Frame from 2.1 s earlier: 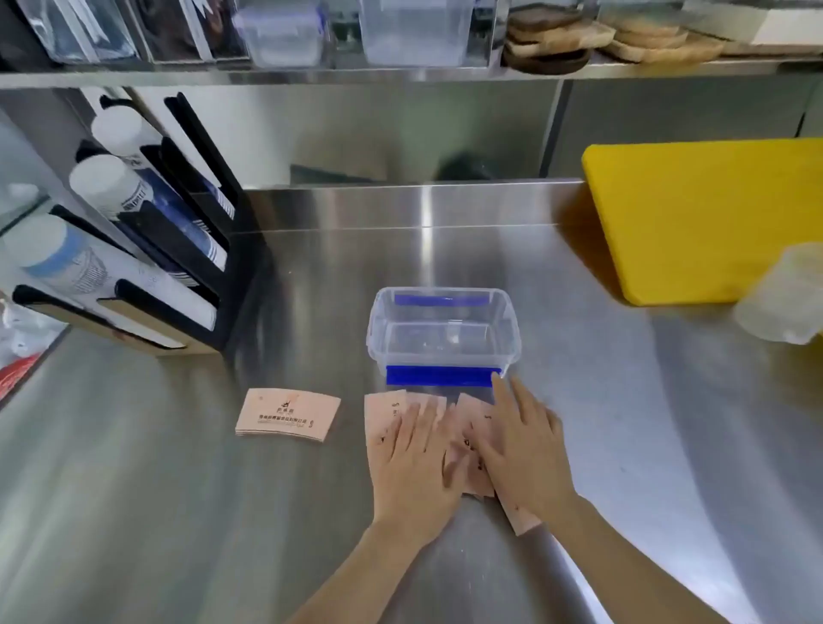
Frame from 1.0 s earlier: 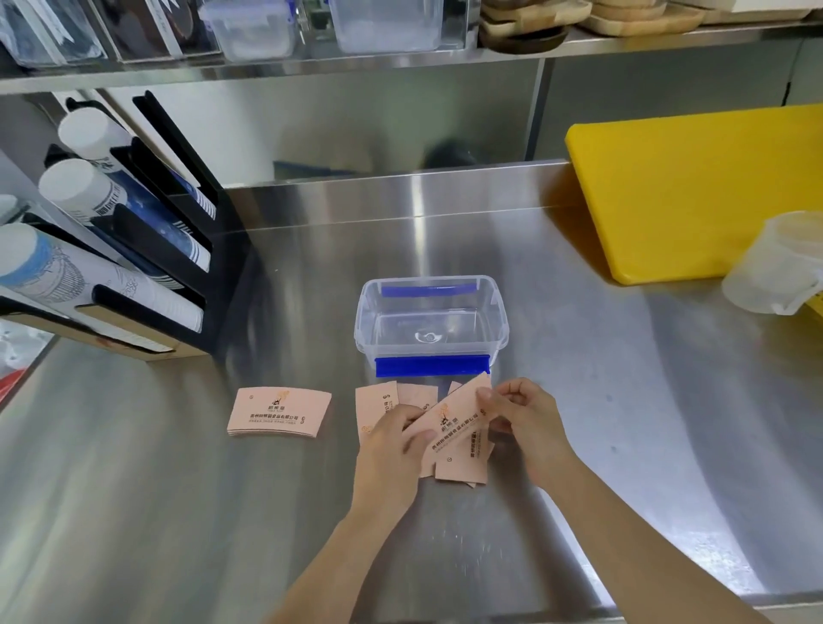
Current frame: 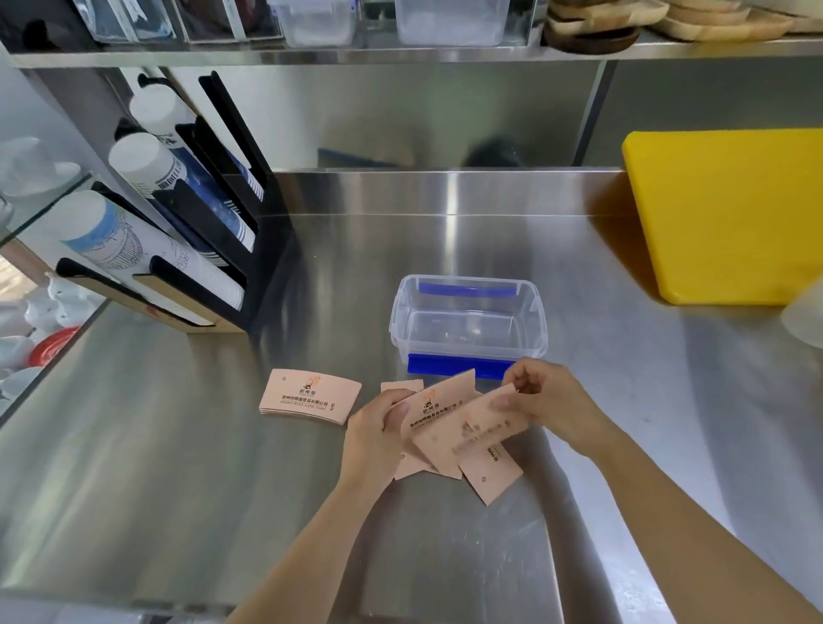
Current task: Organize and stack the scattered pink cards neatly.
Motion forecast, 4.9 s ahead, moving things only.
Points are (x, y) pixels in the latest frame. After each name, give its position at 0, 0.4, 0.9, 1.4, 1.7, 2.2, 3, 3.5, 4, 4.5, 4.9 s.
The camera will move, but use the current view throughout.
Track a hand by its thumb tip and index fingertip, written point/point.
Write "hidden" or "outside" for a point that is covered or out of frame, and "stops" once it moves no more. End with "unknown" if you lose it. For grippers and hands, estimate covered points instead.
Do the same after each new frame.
pink card: (472, 427) (434, 422) (393, 413) (346, 431) (322, 443) (319, 432) hidden hidden hidden hidden hidden
pink card: (404, 437) (404, 437) (404, 437) (404, 437) (407, 429) (395, 394) (387, 423) (397, 411) hidden hidden hidden
pink card: (486, 466) (486, 466) (486, 466) (486, 466) (486, 466) (486, 466) (486, 466) (493, 463) (398, 425) (389, 406) (392, 400)
pink card: (445, 468) (445, 468) (445, 468) (445, 468) (445, 468) (445, 468) (445, 468) (445, 468) (445, 468) (464, 438) (438, 421)
left hand: (401, 402)/(421, 396) (379, 411)/(411, 400) (368, 391)/(379, 390) (321, 433)/(337, 414) (299, 446)/(320, 427) (309, 436)/(320, 413) (342, 429)/(364, 406) (357, 415)/(373, 394) (380, 418)/(386, 396) (369, 412)/(375, 388) (368, 406)/(381, 384)
right hand: (492, 401)/(504, 394) (471, 406)/(463, 380) (439, 400)/(439, 397) (408, 386)/(405, 390) (397, 433)/(391, 387) (423, 382)/(430, 378) (431, 417)/(423, 396) (476, 418)/(462, 411) (427, 411)/(431, 381) (477, 427)/(435, 406) (446, 409)/(444, 405)

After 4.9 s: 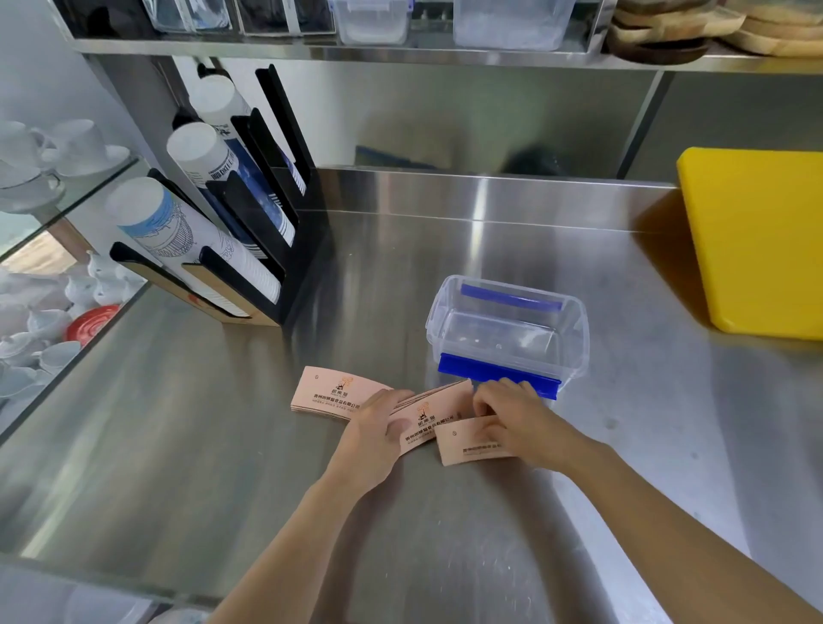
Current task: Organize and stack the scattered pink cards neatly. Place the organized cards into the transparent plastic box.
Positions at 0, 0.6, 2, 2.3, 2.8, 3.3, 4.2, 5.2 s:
pink card: (478, 439) (444, 427) (455, 427) (417, 405) (333, 381) (331, 386) hidden hidden
stack of pink cards: (339, 392) (339, 392) (339, 392) (339, 392) (339, 392) (334, 401) (345, 401) (397, 363)
left hand: (402, 414)/(415, 392) (421, 430)/(432, 400) (415, 433)/(416, 425) (373, 415)/(381, 401) (306, 376)/(309, 371) (316, 381)/(304, 385) (330, 426)/(320, 389) (369, 389)/(357, 361)
right hand: (481, 424)/(481, 420) (463, 417)/(451, 390) (497, 433)/(488, 422) (457, 412)/(452, 409) (372, 394)/(377, 411) (365, 392)/(391, 410) (378, 421)/(391, 393) (438, 379)/(441, 354)

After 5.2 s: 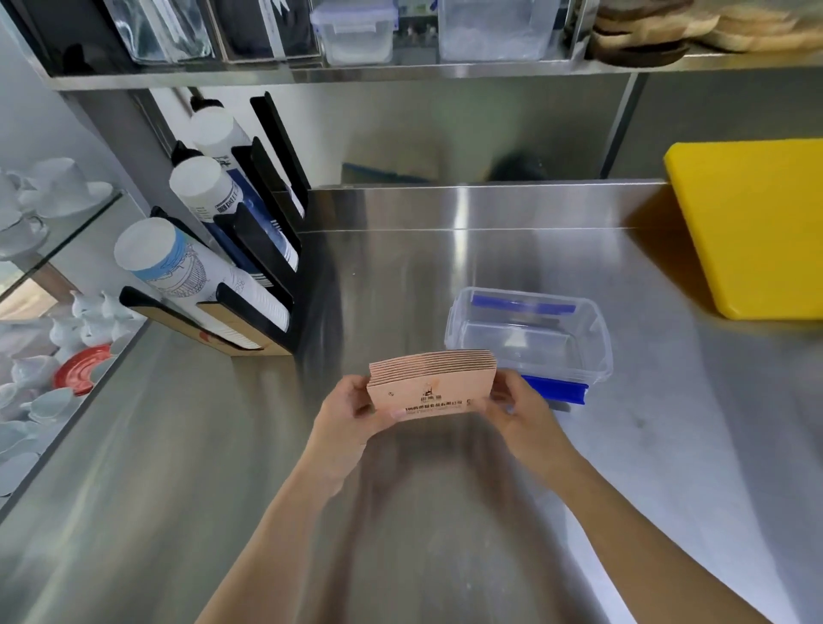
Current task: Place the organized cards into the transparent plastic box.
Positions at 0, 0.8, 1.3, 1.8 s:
stack of pink cards: (432, 385) (537, 303) (531, 312) (525, 324)
left hand: (401, 413)/(386, 385) (499, 310)/(496, 305) (501, 321)/(493, 316) (484, 329)/(479, 310)
right hand: (470, 396)/(469, 370) (565, 328)/(558, 323) (563, 334)/(559, 327) (557, 335)/(558, 332)

